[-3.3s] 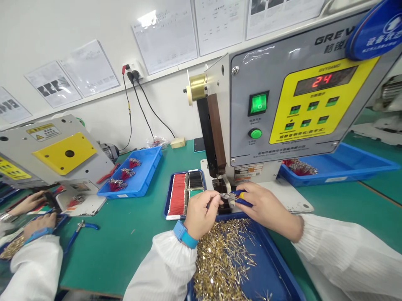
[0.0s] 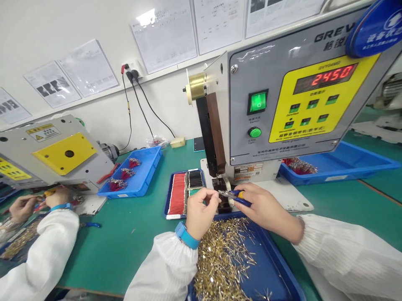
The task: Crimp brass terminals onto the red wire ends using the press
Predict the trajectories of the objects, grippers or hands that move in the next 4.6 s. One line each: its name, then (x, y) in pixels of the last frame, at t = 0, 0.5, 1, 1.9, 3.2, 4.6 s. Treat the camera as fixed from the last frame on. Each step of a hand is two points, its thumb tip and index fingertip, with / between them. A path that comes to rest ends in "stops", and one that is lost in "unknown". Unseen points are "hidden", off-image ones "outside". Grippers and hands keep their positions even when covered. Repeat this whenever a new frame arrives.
short thin wire: (217, 193) (213, 190) (213, 190) (217, 192) (217, 191) (117, 156)
left hand: (217, 194)/(219, 200) (210, 186)/(209, 182) (209, 187)/(210, 182) (214, 190)/(216, 191) (214, 189)/(217, 189) (119, 161)/(108, 163)

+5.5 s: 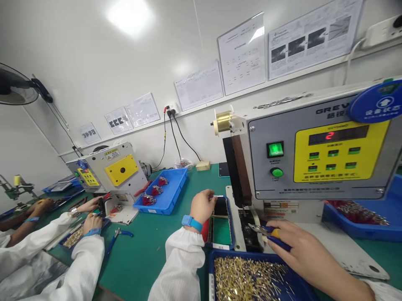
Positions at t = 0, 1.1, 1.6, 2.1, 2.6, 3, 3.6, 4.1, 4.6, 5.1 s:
blue-handled cutting pliers: (269, 234) outside stops
brass terminal plug: hidden hidden hidden hidden hidden (254, 258) (252, 216) (248, 211) (248, 207) (247, 207)
bunch of short red, black and green wires: hidden hidden (204, 208) (220, 212) (225, 216) (225, 216) (225, 213) (223, 213) (225, 211) (236, 206)
left hand: (215, 197)/(216, 195) (201, 211)/(205, 213) (201, 210)/(204, 212) (216, 211)/(220, 212) (220, 217)/(224, 220) (221, 216)/(224, 221) (220, 212)/(223, 210) (216, 211)/(222, 213) (221, 206)/(225, 209) (230, 207)/(236, 207)
right hand: (269, 236)/(269, 239) (324, 280)/(326, 275) (270, 280)/(266, 285) (267, 277)/(267, 279) (272, 274)/(266, 276) (260, 264)/(260, 264) (253, 219)/(255, 217) (250, 214)/(253, 215) (249, 207)/(253, 213) (249, 208)/(254, 212)

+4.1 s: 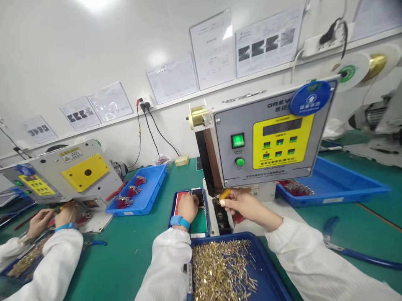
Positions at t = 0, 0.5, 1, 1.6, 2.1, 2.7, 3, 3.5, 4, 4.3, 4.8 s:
bunch of short red, black and green wires: (199, 205) (201, 202) (209, 197) stops
left hand: (193, 203)/(198, 205) (198, 198)/(201, 201) (204, 198)/(210, 198) (205, 198)/(210, 198) (205, 198)/(210, 198) (203, 198)/(211, 197) (208, 199)/(211, 199) stops
right hand: (220, 202)/(223, 202) (220, 196)/(224, 200) stops

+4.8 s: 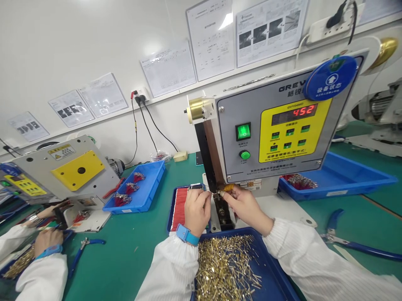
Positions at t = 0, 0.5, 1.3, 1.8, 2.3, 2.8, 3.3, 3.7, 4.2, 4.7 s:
brass terminal plug: (219, 192) (218, 193) (237, 197) (248, 200) hidden hidden hidden hidden hidden hidden
bunch of short red, black and green wires: (212, 193) (212, 194) (231, 198) (242, 201) hidden hidden hidden hidden hidden hidden
bunch of short red, black and green wires: hidden hidden hidden hidden hidden hidden hidden hidden (189, 197) (201, 203)
left hand: (208, 195)/(212, 195) (208, 196)/(212, 195) (209, 196)/(212, 195) (209, 196)/(212, 195) (209, 196)/(213, 196) (210, 197)/(213, 195) (199, 193)/(203, 193) (178, 202)/(181, 203) (183, 196)/(188, 197) (196, 205)/(200, 208)
right hand: (222, 191)/(223, 195) (222, 191)/(224, 195) (252, 189)/(244, 190) (251, 195)/(246, 196) (244, 213)/(244, 213) (242, 259)/(238, 253) (241, 247)/(239, 251) (241, 242)/(235, 244) (240, 239)/(232, 247) (238, 244)/(233, 246)

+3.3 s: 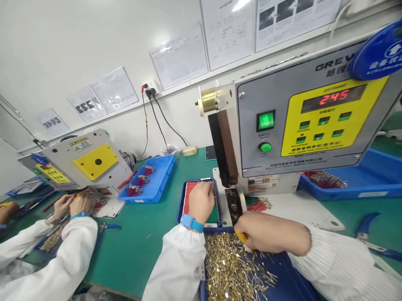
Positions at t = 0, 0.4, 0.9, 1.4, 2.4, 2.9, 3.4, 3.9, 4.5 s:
brass terminal plug: hidden hidden hidden hidden (239, 214) (232, 191) (233, 189) stops
bunch of short red, black and green wires: hidden hidden (199, 191) (211, 197) (212, 197) (211, 197) (210, 197) (211, 196) (222, 187)
left hand: (210, 187)/(213, 187) (187, 195)/(190, 196) (193, 190)/(197, 190) (206, 198)/(210, 201) (205, 199)/(210, 202) (205, 194)/(208, 196) (204, 192)/(208, 195) (205, 188)/(208, 191) (216, 189)/(222, 189)
right hand: (254, 243)/(252, 246) (254, 238)/(248, 239) (253, 234)/(243, 242) (250, 240)/(245, 241) (244, 218)/(241, 218) (233, 190)/(237, 192) (235, 188)/(238, 191) stops

